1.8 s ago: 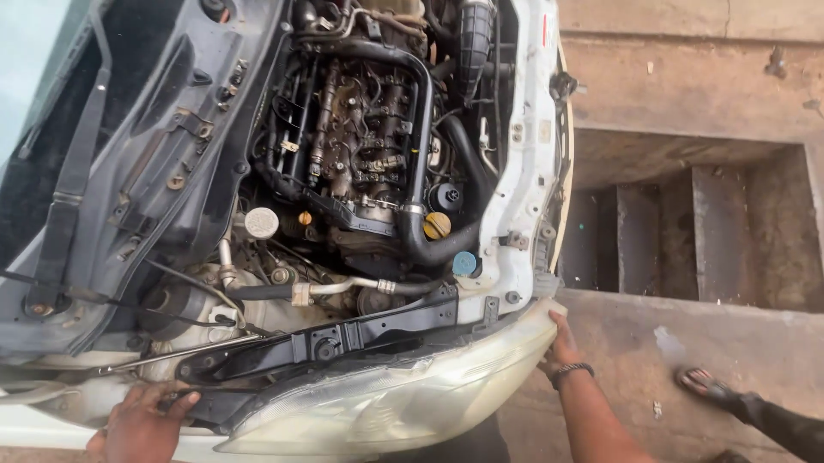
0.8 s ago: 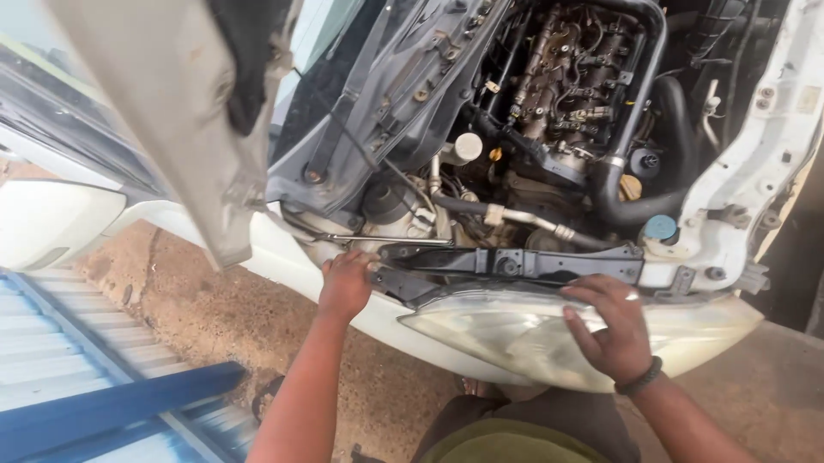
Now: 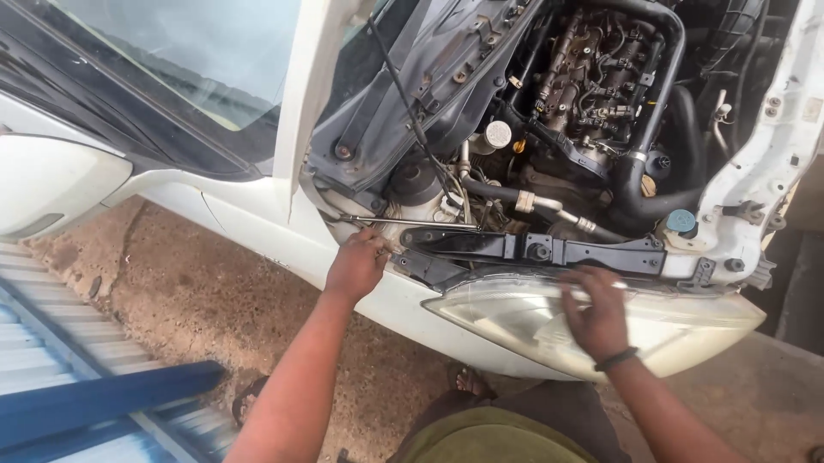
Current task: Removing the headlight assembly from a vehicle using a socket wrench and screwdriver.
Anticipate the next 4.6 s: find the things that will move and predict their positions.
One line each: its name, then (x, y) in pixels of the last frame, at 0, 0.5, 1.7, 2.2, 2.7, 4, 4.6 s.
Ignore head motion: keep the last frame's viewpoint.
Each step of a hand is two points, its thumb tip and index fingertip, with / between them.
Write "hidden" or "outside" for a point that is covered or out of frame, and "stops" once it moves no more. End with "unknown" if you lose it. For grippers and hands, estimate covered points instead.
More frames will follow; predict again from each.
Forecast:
cloudy headlight assembly: (599, 324) (581, 329) (585, 354) stops
green-handled screwdriver: hidden hidden hidden outside outside (425, 310) (425, 311)
right hand: (565, 283)/(569, 275) (438, 296)/(437, 271) outside outside outside (443, 333)/(438, 308) (443, 333)/(436, 308)

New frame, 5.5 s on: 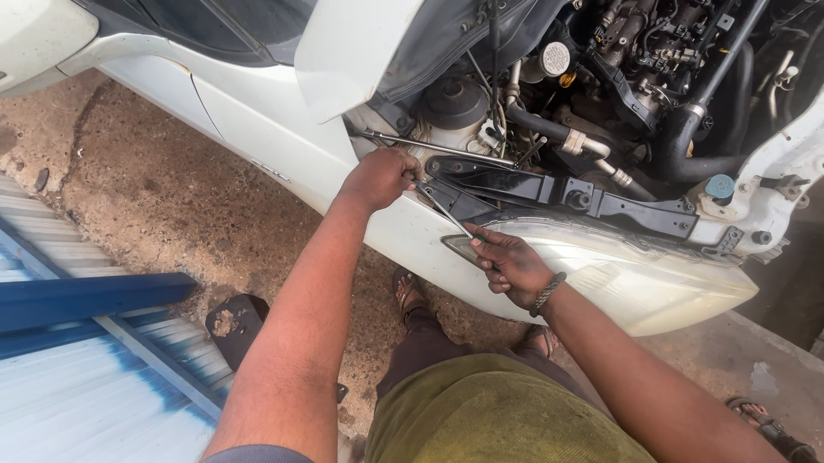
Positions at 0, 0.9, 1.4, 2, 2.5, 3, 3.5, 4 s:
green-handled screwdriver: (457, 225) (517, 236) (510, 247) (512, 246) (503, 239) (499, 234) (489, 232) (486, 230)
left hand: (412, 185)/(413, 180) (403, 199)/(402, 189) (405, 203)/(395, 196) (413, 195)/(393, 179) (401, 193)/(397, 180) (404, 190)/(392, 197) (399, 184)/(395, 185) (425, 205)/(419, 198)
right hand: (475, 244)/(466, 228) (534, 267)/(527, 234) (537, 275)/(525, 242) (536, 272)/(520, 236) (526, 259)/(511, 227) (525, 260)/(511, 228) (519, 261)/(503, 232) (513, 253)/(499, 225)

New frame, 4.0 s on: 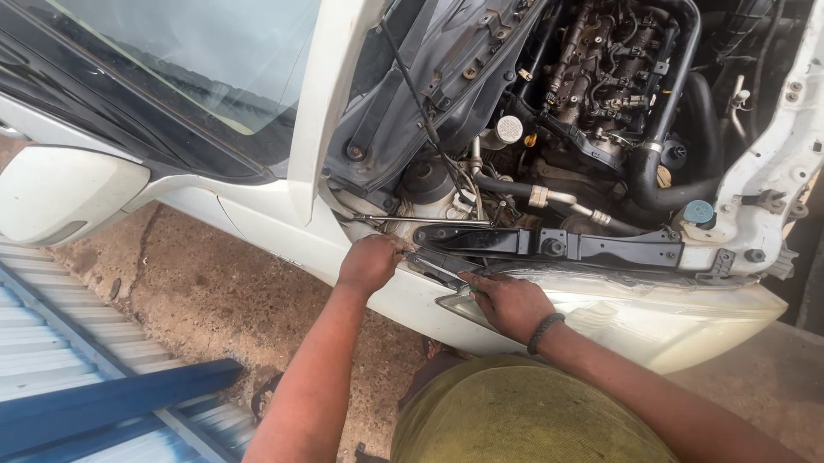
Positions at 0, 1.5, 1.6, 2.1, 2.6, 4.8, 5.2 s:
cloudy headlight assembly: (618, 318) (618, 318) (618, 318) (618, 318) (594, 288) (632, 288) (566, 296)
green-handled screwdriver: (451, 277) (451, 273) (454, 276) (492, 279) (574, 243) (601, 257) (586, 227)
left hand: (402, 258)/(399, 252) (395, 244)/(394, 236) (395, 246)/(394, 235) (398, 247)/(397, 235) (415, 247)/(411, 233) (407, 236)/(408, 221) (411, 250)/(401, 229)
right hand: (476, 295)/(464, 271) (472, 292)/(460, 266) (475, 296)/(463, 270) (510, 304)/(507, 282) (588, 272)/(591, 249) (646, 260)/(631, 243) (595, 257)/(610, 238)

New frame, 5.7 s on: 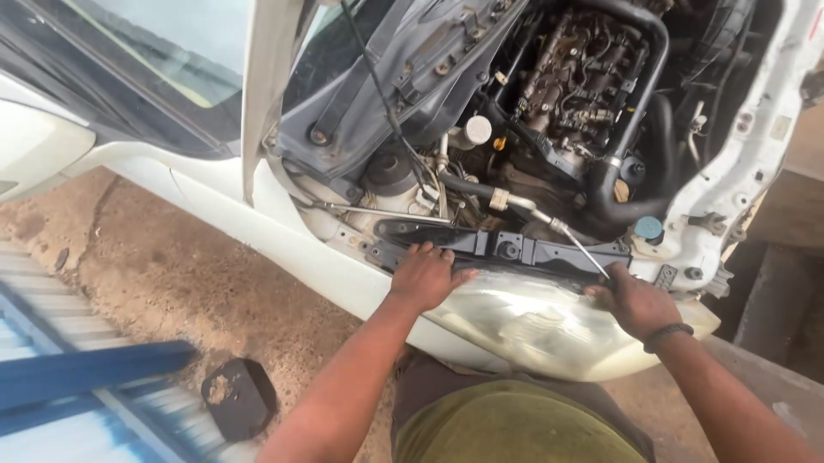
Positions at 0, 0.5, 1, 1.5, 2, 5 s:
cloudy headlight assembly: (547, 324) (544, 324) (548, 316) (558, 304) (541, 311) (496, 294)
green-handled screwdriver: (592, 261) (589, 269) (606, 267) (716, 383) (714, 326) hidden
left hand: (471, 271)/(443, 256) (467, 272)/(446, 259) (465, 285)/(441, 269) (463, 276)/(447, 263) (451, 275)/(431, 261) (501, 244)/(478, 239)
right hand: (585, 293)/(606, 279) (585, 292)/(605, 284) (602, 299)/(623, 290) (696, 378)/(692, 383) (702, 304)/(696, 315) unknown

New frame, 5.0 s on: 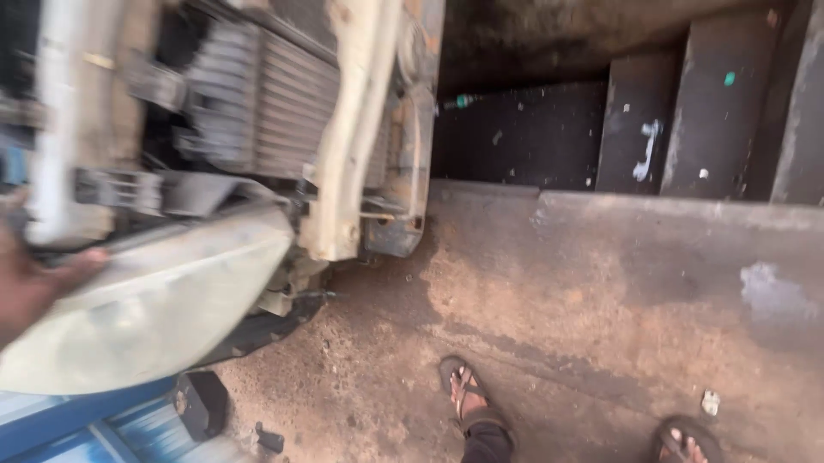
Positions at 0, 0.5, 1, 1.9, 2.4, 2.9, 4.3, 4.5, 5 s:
cloudy headlight assembly: (148, 309) (136, 355) (210, 319) stops
steel T-handle socket wrench: outside outside outside outside (96, 299) (369, 354) (362, 239) (362, 237) (339, 226)
left hand: (111, 253)/(97, 251) (180, 304)/(108, 260) outside/(58, 358) outside (49, 253)/(28, 247) (234, 339)/(261, 323) (323, 253)/(350, 236) (323, 251)/(350, 235) (337, 258)/(367, 248)

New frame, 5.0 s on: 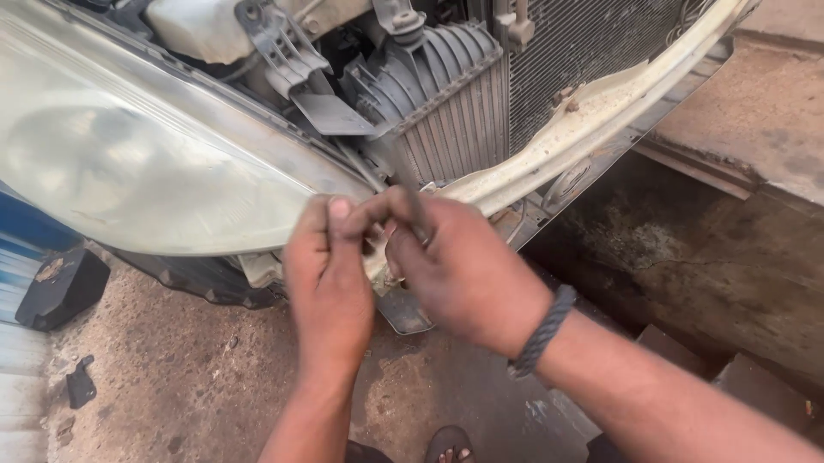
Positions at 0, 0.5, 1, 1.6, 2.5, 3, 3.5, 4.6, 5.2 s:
steel T-handle socket wrench: (373, 180) (391, 213) (360, 190) (386, 211) (393, 202) (395, 199) (397, 200) (394, 205) (399, 221)
left hand: (362, 201)/(396, 224) (386, 192)/(425, 205) (366, 183)/(398, 200) (351, 175)/(375, 193) (352, 164)/(375, 177) (346, 166)/(373, 177) (349, 168)/(376, 174) (373, 184)/(403, 200) (368, 196)/(400, 214)
right hand: (402, 214)/(371, 190) (420, 271)/(412, 231) (405, 279)/(401, 215) (443, 237)/(438, 192) (428, 311)/(418, 236) (457, 297)/(452, 220) (442, 298)/(442, 218) (466, 254)/(489, 195) (454, 278)/(416, 274)

